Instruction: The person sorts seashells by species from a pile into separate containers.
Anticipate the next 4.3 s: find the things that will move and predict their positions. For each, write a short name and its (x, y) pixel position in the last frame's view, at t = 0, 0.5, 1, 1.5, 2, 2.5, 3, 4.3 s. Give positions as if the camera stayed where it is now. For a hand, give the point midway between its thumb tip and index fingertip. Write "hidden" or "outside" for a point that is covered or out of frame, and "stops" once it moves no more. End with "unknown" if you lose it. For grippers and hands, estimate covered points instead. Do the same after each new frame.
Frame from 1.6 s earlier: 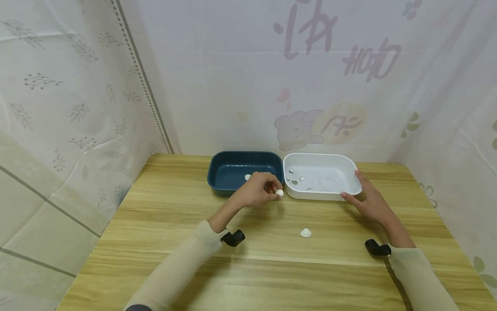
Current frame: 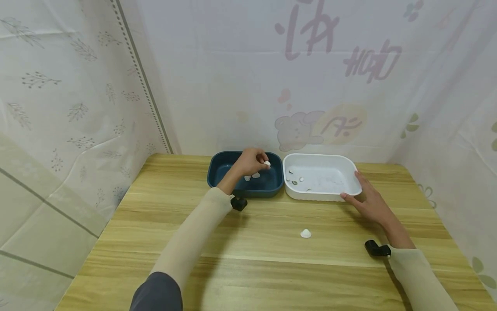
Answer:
small white seashell: (267, 163) (266, 177) stops
left hand: (263, 166) (264, 162) (271, 169) (278, 186) (283, 203) (293, 227) (302, 237) (297, 237)

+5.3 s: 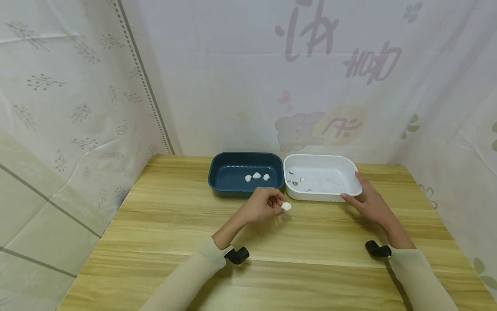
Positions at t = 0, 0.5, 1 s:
white fan-shaped seashell: (287, 206) (267, 184) (253, 171)
left hand: (279, 209) (261, 187) (246, 172)

